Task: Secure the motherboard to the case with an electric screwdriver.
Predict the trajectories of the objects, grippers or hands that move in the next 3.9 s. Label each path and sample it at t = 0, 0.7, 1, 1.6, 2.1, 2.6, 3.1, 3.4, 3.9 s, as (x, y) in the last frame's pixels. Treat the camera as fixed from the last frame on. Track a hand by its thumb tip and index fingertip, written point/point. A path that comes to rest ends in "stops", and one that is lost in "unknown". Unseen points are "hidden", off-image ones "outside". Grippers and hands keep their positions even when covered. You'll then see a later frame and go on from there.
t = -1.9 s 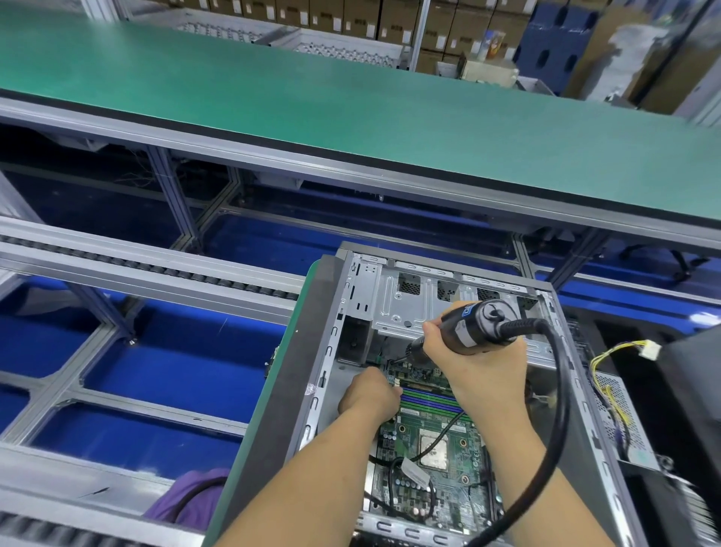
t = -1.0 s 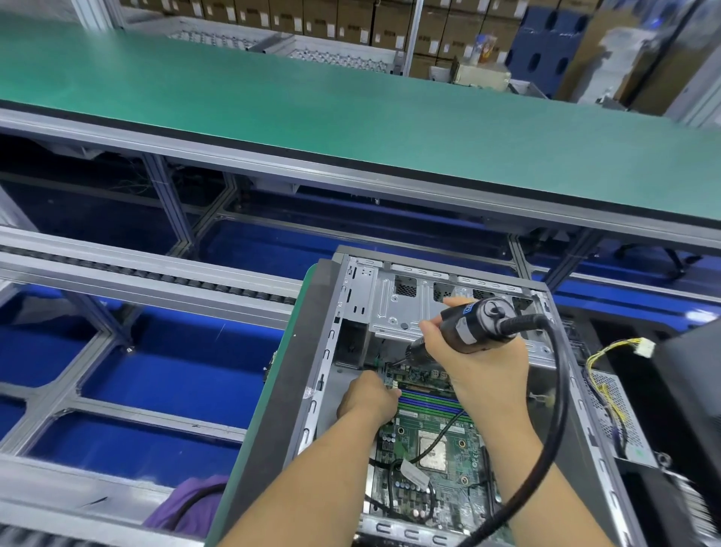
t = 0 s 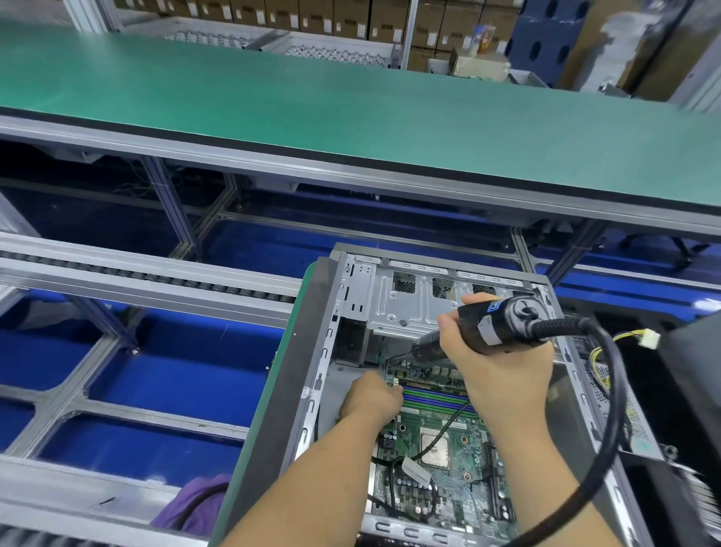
black electric screwdriver: (482, 328) (510, 341) (542, 340) (578, 344) (603, 393) (618, 402) (630, 351) outside (287, 498)
left hand: (395, 384)/(375, 378) (377, 383)/(387, 383) (365, 392)/(369, 400) (417, 379)/(442, 378) (465, 410)/(469, 415) (479, 425)/(497, 423) (569, 425)/(579, 389) (562, 316)/(606, 299) (230, 345)/(249, 303)
right hand: (447, 319)/(456, 304) (463, 330)/(477, 336) (499, 326)/(514, 323) (544, 325)/(556, 352) (560, 366)/(576, 396) (571, 375)/(589, 405) (573, 340)/(597, 358) outside outside/(249, 535)

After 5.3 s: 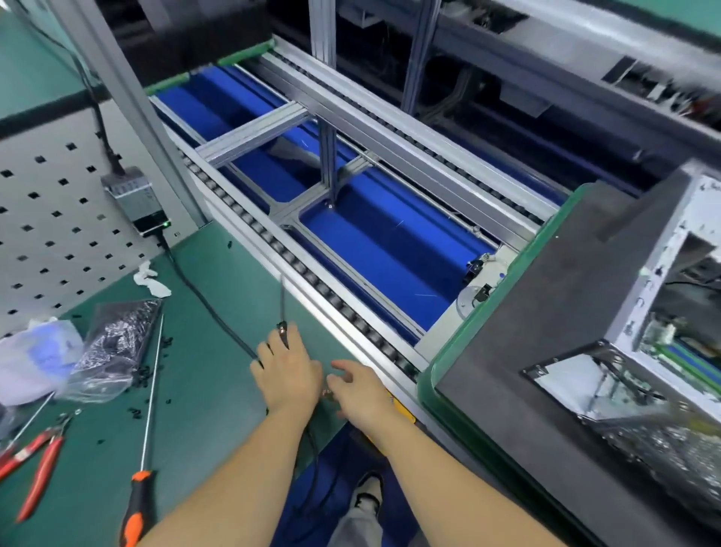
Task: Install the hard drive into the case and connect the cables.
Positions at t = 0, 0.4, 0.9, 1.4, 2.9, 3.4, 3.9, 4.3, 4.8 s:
open metal computer case: (665, 350) (665, 350) (714, 365) outside outside stops
left hand: (307, 362)/(290, 325) (648, 214)/(659, 203) outside/(717, 221) outside outside outside outside outside outside
right hand: (329, 377)/(328, 362) (710, 253)/(686, 236) outside outside outside outside outside outside outside

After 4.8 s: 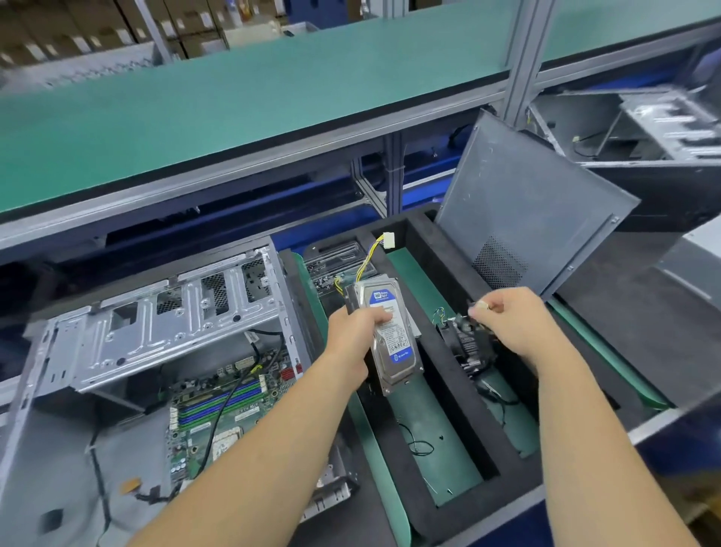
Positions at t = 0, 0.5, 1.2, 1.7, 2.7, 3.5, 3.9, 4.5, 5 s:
hard drive with blue label: (389, 330) (308, 301) (283, 318) (288, 312) (358, 297) (161, 308) (170, 401) (224, 403) (227, 383)
black cooling fan: (475, 344) (382, 292) (373, 362) (383, 370) (438, 305) (421, 279) stops
left hand: (389, 323)/(382, 309) (302, 289)/(294, 286) (275, 306)/(274, 300) (280, 299)/(273, 294) (349, 284)/(341, 276) (195, 326)/(188, 288) (149, 370)/(163, 352) (213, 411)/(217, 392) (229, 397)/(230, 382)
right hand: (471, 311)/(478, 324) (387, 244)/(378, 233) (356, 342)/(363, 329) (378, 359)/(381, 341) (465, 303)/(465, 316) (184, 288)/(172, 299) (184, 378)/(181, 373) (255, 364)/(251, 367) (256, 369)/(257, 364)

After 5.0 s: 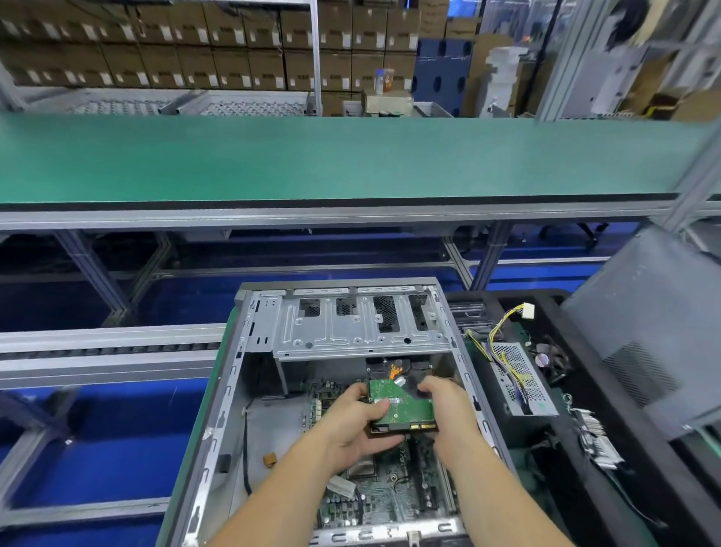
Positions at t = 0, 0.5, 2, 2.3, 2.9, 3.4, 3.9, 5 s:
hard drive with blue label: (401, 397) (407, 398) (412, 359) stops
black cable with white tag: (340, 486) (340, 486) (340, 486) (338, 480) (314, 464) stops
black cable with orange connector: (270, 461) (270, 461) (270, 461) (298, 480) (326, 443) (325, 427) (337, 472) (298, 383)
left hand: (391, 411)/(387, 397) (399, 413)/(394, 395) (319, 394)/(334, 395) (313, 444)/(333, 449) (348, 388)/(352, 405) (342, 383)/(352, 388) (363, 422)/(380, 424) (348, 402)/(352, 422)
right hand: (416, 394)/(413, 389) (420, 398)/(419, 391) (418, 377)/(422, 372) (349, 434)/(368, 459) (344, 426)/(348, 433) (334, 459)/(337, 461) (336, 519)/(329, 524) (314, 453)/(320, 461)

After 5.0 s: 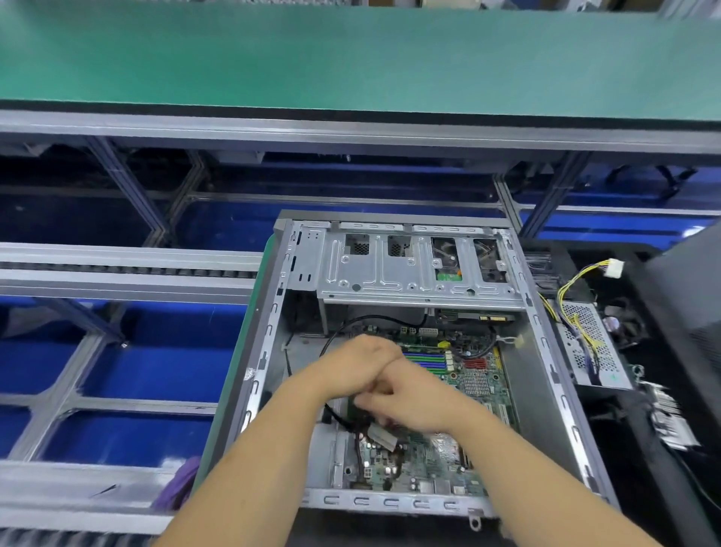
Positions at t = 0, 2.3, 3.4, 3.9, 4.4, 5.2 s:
black cable with white tag: (382, 435) (389, 386) (413, 353) (416, 357) (436, 339) (442, 334)
left hand: (397, 352)/(400, 373) (457, 363)/(460, 362) (485, 349)/(475, 346) (485, 357)/(484, 361) (497, 372)/(487, 368) (504, 357)/(496, 361)
right hand: (358, 401)/(366, 412) (453, 335)/(445, 347) (538, 335)/(533, 345) (535, 339)/(528, 345) (533, 340)/(539, 348) (532, 341)/(526, 344)

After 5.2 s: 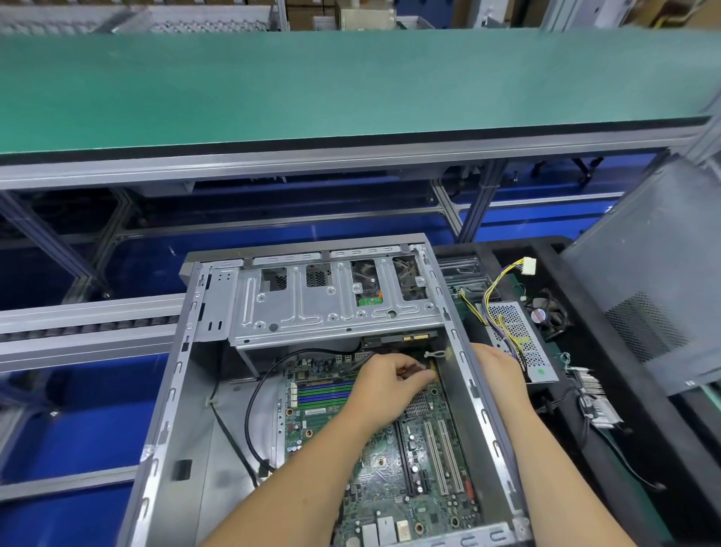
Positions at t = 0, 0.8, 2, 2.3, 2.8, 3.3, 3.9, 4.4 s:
black cable with white tag: (349, 372) (351, 368) (358, 392) stops
left hand: (433, 373)/(428, 377) (419, 378)/(419, 361) (418, 356)/(425, 361) (416, 357)/(414, 368) (414, 350)/(415, 351) (414, 350)/(416, 362) (413, 355)/(416, 353) (414, 357)/(418, 354)
right hand: (459, 351)/(453, 356) (459, 350)/(455, 360) (458, 356)/(460, 373) (457, 354)/(455, 369) (457, 358)/(463, 372) (456, 355)/(462, 371) (460, 354)/(458, 363) (467, 352)/(454, 350)

